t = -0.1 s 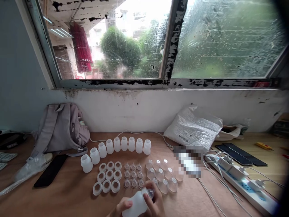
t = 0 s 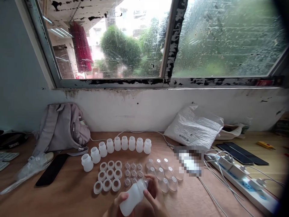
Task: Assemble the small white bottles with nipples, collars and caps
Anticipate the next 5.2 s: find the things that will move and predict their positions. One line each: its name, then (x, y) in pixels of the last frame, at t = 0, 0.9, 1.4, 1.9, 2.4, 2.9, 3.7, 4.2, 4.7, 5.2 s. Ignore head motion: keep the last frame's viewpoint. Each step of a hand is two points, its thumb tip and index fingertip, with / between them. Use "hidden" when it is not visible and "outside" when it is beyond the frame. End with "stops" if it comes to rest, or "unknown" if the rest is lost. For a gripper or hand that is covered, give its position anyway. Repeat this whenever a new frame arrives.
small white bottle: (131, 200) (131, 197) (132, 197) (132, 196) (127, 188) (126, 182) (131, 186) (145, 167) (160, 152) (157, 149)
white collar ring: (142, 186) (141, 186) (142, 185) (143, 184) (150, 184) (141, 199) (137, 200) stops
clear silicone nipple: (146, 183) (145, 182) (146, 181) (147, 181) (152, 183) (141, 196) (137, 197) stops
left hand: (127, 189)/(134, 203) (126, 186)/(135, 196) (127, 187)/(135, 192) (126, 185)/(134, 194) (120, 181)/(130, 191) (124, 186)/(124, 176) (132, 196)/(130, 180) (135, 199)/(129, 177) (136, 203)/(136, 189) (136, 203)/(136, 193)
right hand: (145, 189)/(146, 178) (148, 179)/(149, 183) (149, 179)/(148, 179) (151, 178)/(148, 177) (154, 179)/(152, 179) (139, 192)/(142, 196) (143, 188)/(142, 181) (153, 177)/(154, 175) (163, 153)/(163, 152) (159, 146)/(157, 146)

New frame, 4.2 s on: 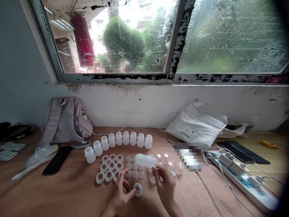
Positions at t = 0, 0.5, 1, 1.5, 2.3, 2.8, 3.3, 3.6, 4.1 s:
small white bottle: (146, 160) (161, 147) (158, 145) stops
white collar ring: (138, 190) (137, 190) (138, 190) (137, 189) (134, 191) (135, 193) (134, 191) (127, 179) (96, 168)
clear silicone nipple: (138, 188) (138, 188) (138, 189) (138, 188) (133, 191) (137, 187) (140, 183) (141, 181) (140, 181)
left hand: (135, 189)/(130, 170) (136, 193)/(137, 180) (136, 193)/(137, 184) (134, 192)/(137, 185) (138, 199)/(138, 186) (137, 200)/(138, 190) (136, 197)/(135, 188) (126, 183)/(126, 173) (98, 167)/(94, 164)
right hand: (154, 170)/(154, 168) (163, 148)/(164, 147) (160, 142)/(158, 141) (146, 175)/(144, 170) (137, 188)/(137, 191) (135, 189)/(139, 193) (140, 183)/(143, 187) (140, 183)/(142, 181) (139, 183)/(139, 180)

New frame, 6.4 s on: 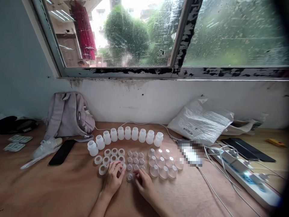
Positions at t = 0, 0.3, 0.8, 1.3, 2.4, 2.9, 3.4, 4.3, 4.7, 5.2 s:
clear silicone nipple: (130, 177) (131, 176) (136, 172) (136, 175) (134, 177) (134, 179) (136, 180) (133, 177) (131, 174) (131, 177)
white collar ring: (122, 167) (128, 170) (130, 172) (133, 175) (133, 175) (134, 178) (135, 179) (132, 177) (129, 174) (128, 178)
left hand: (124, 170)/(124, 170) (126, 174)/(127, 173) (130, 177)/(130, 166) (133, 180)/(134, 169) (132, 179)/(135, 171) (132, 184)/(137, 174) (132, 185)/(137, 177) (130, 175)/(133, 173) (126, 169)/(131, 169) (125, 170)/(131, 176)
right hand: (137, 179)/(134, 176) (135, 179)/(132, 175) (138, 176)/(137, 174) (137, 177)/(138, 172) (135, 177)/(135, 176) (137, 180)/(137, 178) (138, 181)/(138, 179) (135, 176)/(134, 177) (134, 176)/(134, 180) (134, 181)/(134, 187)

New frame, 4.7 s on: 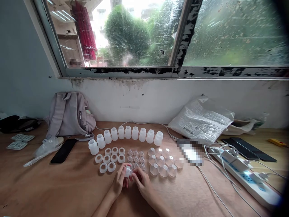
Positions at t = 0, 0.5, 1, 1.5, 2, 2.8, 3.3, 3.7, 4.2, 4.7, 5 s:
clear silicone nipple: (131, 172) (130, 175) (135, 172) (136, 172) (138, 170) (138, 179) (138, 179) (138, 180) (144, 174) (144, 174) (144, 177)
white collar ring: (128, 172) (127, 175) (132, 171) (132, 172) (135, 170) (133, 179) (134, 180) (133, 181) (141, 174) (141, 175) (140, 177)
small white bottle: (93, 147) (93, 147) (93, 147) (91, 149) (119, 177) (120, 185) (121, 185) (121, 188) (129, 174) stops
left hand: (125, 167)/(130, 167) (125, 168)/(130, 174) (102, 156)/(97, 152) (96, 151)/(90, 148) (118, 181)/(117, 173) (120, 187)/(120, 177) (121, 189)/(121, 179) (121, 188)/(122, 180) (127, 168)/(128, 164) (128, 171)/(128, 165) (127, 170)/(128, 166)
right hand: (133, 174)/(133, 178) (133, 179)/(133, 184) (138, 175)/(139, 180) (138, 175)/(139, 180) (142, 172)/(140, 172) (139, 176)/(142, 183) (140, 173)/(142, 181) (136, 182)/(134, 174) (143, 178)/(143, 168) (141, 182)/(141, 169) (140, 184)/(141, 172)

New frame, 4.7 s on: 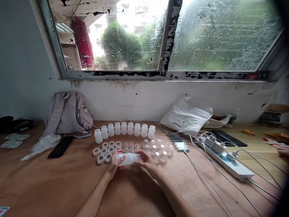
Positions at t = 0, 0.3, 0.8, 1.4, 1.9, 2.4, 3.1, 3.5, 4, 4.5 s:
clear silicone nipple: (139, 157) (138, 158) (140, 164) (139, 159) (138, 161) (139, 161) (138, 162) (138, 162) (138, 157) (131, 148)
white collar ring: (135, 157) (135, 159) (137, 164) (135, 160) (135, 161) (135, 161) (135, 162) (136, 162) (135, 158) (127, 149)
small white bottle: (125, 159) (125, 160) (126, 163) (125, 159) (125, 160) (125, 160) (125, 161) (126, 161) (125, 159) (117, 154)
left hand: (124, 155)/(124, 153) (124, 155)/(124, 153) (125, 159)/(126, 154) (124, 156)/(125, 153) (124, 157)/(125, 154) (125, 158)/(126, 155) (127, 159)/(125, 156) (127, 162)/(125, 157) (126, 160)/(124, 157) (114, 150)/(116, 150)
right hand: (136, 162)/(136, 154) (135, 164)/(136, 156) (138, 153)/(139, 169) (138, 161)/(137, 155) (136, 158)/(135, 160) (136, 158)/(134, 159) (134, 159)/(136, 164) (135, 157)/(135, 164) (138, 153)/(138, 156) (144, 155)/(142, 154)

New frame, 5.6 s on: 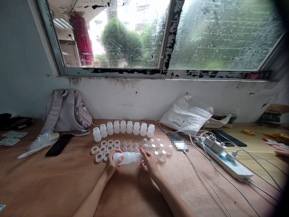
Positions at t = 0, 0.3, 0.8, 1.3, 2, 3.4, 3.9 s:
clear silicone nipple: (139, 156) (140, 157) (139, 159) (140, 163) (141, 156) (87, 132) (87, 133)
white collar ring: (134, 157) (135, 157) (136, 160) (136, 164) (138, 157) (88, 135) (88, 136)
small white bottle: (123, 158) (123, 158) (125, 160) (125, 164) (127, 159) (89, 141) (89, 142)
clear dome cap: (141, 156) (140, 157) (139, 160) (139, 163) (141, 157) (87, 132) (87, 133)
left hand: (123, 156)/(122, 154) (124, 157)/(123, 154) (125, 158)/(124, 156) (123, 160)/(123, 160) (126, 157)/(126, 156) (92, 143)/(85, 139) (114, 158)/(112, 158)
right hand: (141, 149)/(142, 157) (142, 150)/(142, 157) (142, 152)/(141, 160) (141, 155)/(140, 163) (145, 149)/(142, 157) (141, 149)/(137, 154) (137, 157)/(136, 154)

